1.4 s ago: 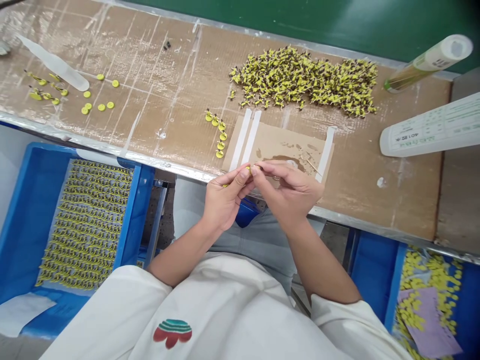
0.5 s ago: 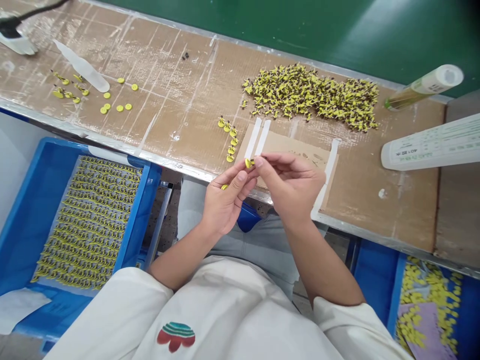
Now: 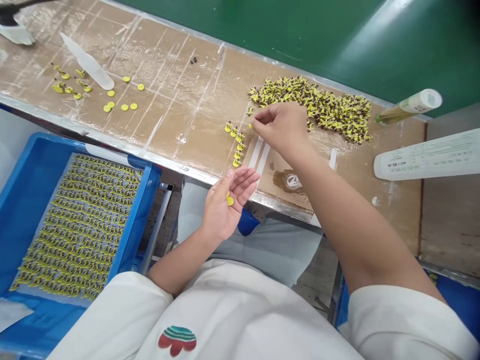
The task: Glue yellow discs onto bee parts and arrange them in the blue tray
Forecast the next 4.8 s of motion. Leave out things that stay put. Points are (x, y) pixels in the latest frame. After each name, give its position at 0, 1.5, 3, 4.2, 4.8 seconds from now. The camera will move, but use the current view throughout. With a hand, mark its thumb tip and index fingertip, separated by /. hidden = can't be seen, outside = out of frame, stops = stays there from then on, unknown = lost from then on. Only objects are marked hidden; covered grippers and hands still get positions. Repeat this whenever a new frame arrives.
yellow disc: (229, 200) (256, 197) (293, 206) (272, 188) (272, 180)
yellow disc: hidden (261, 208) (269, 207) (250, 196) (251, 189)
left hand: (231, 170)/(246, 169) (254, 176)/(275, 178) (294, 209)/(294, 195) (271, 188)/(268, 181) (273, 183)/(268, 174)
right hand: (256, 122)/(255, 120) (367, 189)/(384, 181) (297, 211)/(292, 198) (308, 129)/(312, 128) (328, 151)/(320, 149)

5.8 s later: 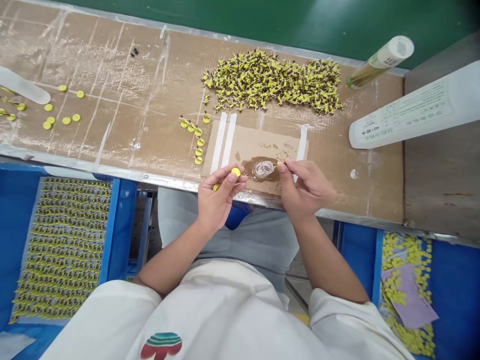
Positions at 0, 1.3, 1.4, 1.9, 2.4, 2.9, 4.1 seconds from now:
yellow disc: (235, 172) (234, 172) (235, 173) (245, 178) (245, 179) (245, 181) (239, 178)
yellow and black bee part: (279, 163) (278, 165) (285, 163) (254, 178) (250, 179) (246, 181) (239, 177)
left hand: (237, 173)/(235, 164) (234, 175)/(232, 164) (234, 175)/(234, 166) (244, 179)/(247, 171) (243, 180)/(245, 172) (243, 181)/(243, 174) (240, 180)/(239, 173)
right hand: (278, 169)/(281, 163) (283, 165)/(287, 157) (290, 163)/(297, 156) (262, 179)/(268, 171) (258, 181)/(263, 173) (254, 184)/(258, 177) (246, 181)/(252, 171)

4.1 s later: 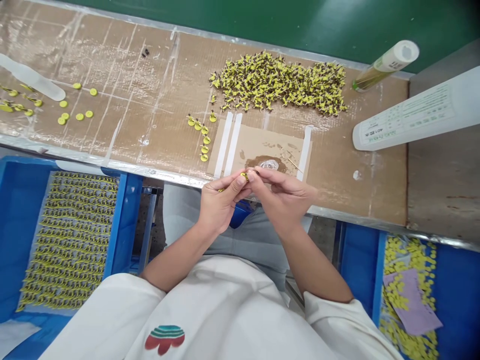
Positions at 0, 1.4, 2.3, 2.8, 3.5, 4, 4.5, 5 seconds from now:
yellow disc: (245, 175) (204, 140) (188, 140) stops
yellow disc: (221, 190) (180, 195) (163, 197) (177, 197) (235, 202) (229, 191) (224, 175) (226, 172)
yellow disc: hidden hidden hidden hidden hidden (212, 194) (207, 186) (208, 182)
yellow and black bee part: (245, 173) (197, 137) (189, 134) stops
left hand: (246, 176)/(245, 170) (178, 169)/(195, 164) (155, 179)/(172, 167) (164, 176)/(189, 165) (227, 195)/(237, 191) (222, 190)/(228, 182) (222, 176)/(221, 168) (225, 175)/(225, 165)
right hand: (251, 177)/(257, 168) (200, 139)/(203, 134) (183, 137)/(185, 129) (180, 204)/(178, 191) (233, 205)/(244, 191) (227, 201)/(241, 189) (267, 121)/(277, 110) (274, 108)/(276, 110)

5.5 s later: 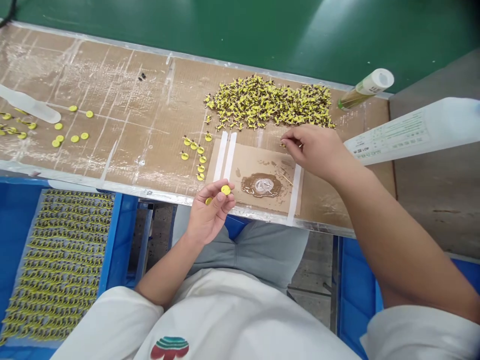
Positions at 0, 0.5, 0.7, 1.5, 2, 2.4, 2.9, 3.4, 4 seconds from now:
yellow disc: (226, 190) (228, 186) (230, 185) (235, 189) (234, 189) (234, 188) (240, 193) (243, 196) (243, 199)
yellow disc: (209, 201) (212, 199) (213, 200) (216, 202) (216, 202) (215, 202) (220, 206) (221, 208) (221, 210)
yellow and black bee part: (283, 144) (281, 148) (292, 152) (271, 182) (276, 182) (272, 183) (279, 191) (251, 195) (248, 199)
left hand: (226, 194)/(223, 182) (230, 190)/(225, 178) (232, 189)/(228, 178) (236, 192)/(234, 180) (235, 191)/(233, 181) (234, 191)/(233, 181) (239, 195)/(241, 185) (242, 197)/(246, 189) (242, 199)/(244, 190)
right hand: (287, 142)/(282, 143) (283, 147)/(285, 140) (296, 155)/(299, 147) (275, 185)/(272, 182) (280, 186)/(276, 179) (277, 187)/(272, 182) (286, 192)/(289, 183) (258, 196)/(263, 189) (255, 202)/(259, 196)

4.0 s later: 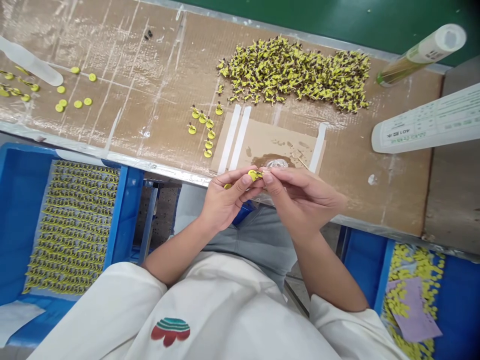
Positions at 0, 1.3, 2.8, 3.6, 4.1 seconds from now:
yellow disc: (253, 175) (241, 172) (186, 162) (190, 146) (192, 145)
yellow disc: (227, 186) hidden hidden (154, 193) (158, 190)
yellow and black bee part: (259, 175) (242, 171) (187, 158) (189, 146) (190, 142)
left hand: (253, 175)/(254, 167) (243, 173)/(244, 166) (171, 172)/(191, 165) (144, 173)/(161, 162) (145, 168)/(173, 157)
right hand: (266, 180)/(273, 172) (249, 175)/(252, 171) (194, 159)/(192, 156) (192, 142)/(192, 144) (159, 189)/(159, 187)

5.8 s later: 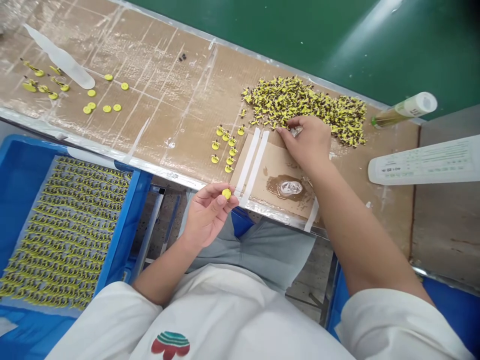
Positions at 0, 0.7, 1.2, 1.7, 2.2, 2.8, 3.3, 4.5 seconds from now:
yellow disc: (227, 193) (239, 187) (255, 186) (266, 181) (263, 177) (264, 177) (277, 191) (278, 198)
yellow and black bee part: hidden (308, 150) (321, 155) (305, 184) (312, 184) (305, 185) (305, 195) (282, 196)
left hand: (227, 197)/(225, 187) (239, 191)/(237, 181) (257, 190)/(252, 179) (268, 184)/(266, 173) (267, 179)/(264, 170) (265, 180)/(264, 170) (278, 192)/(277, 183) (277, 194)/(279, 189)
right hand: (281, 129)/(285, 124) (310, 153)/(308, 148) (324, 157)/(328, 150) (309, 188)/(314, 184) (311, 189)/(318, 185) (307, 189)/(315, 184) (313, 196)/(321, 190) (288, 200)/(299, 193)

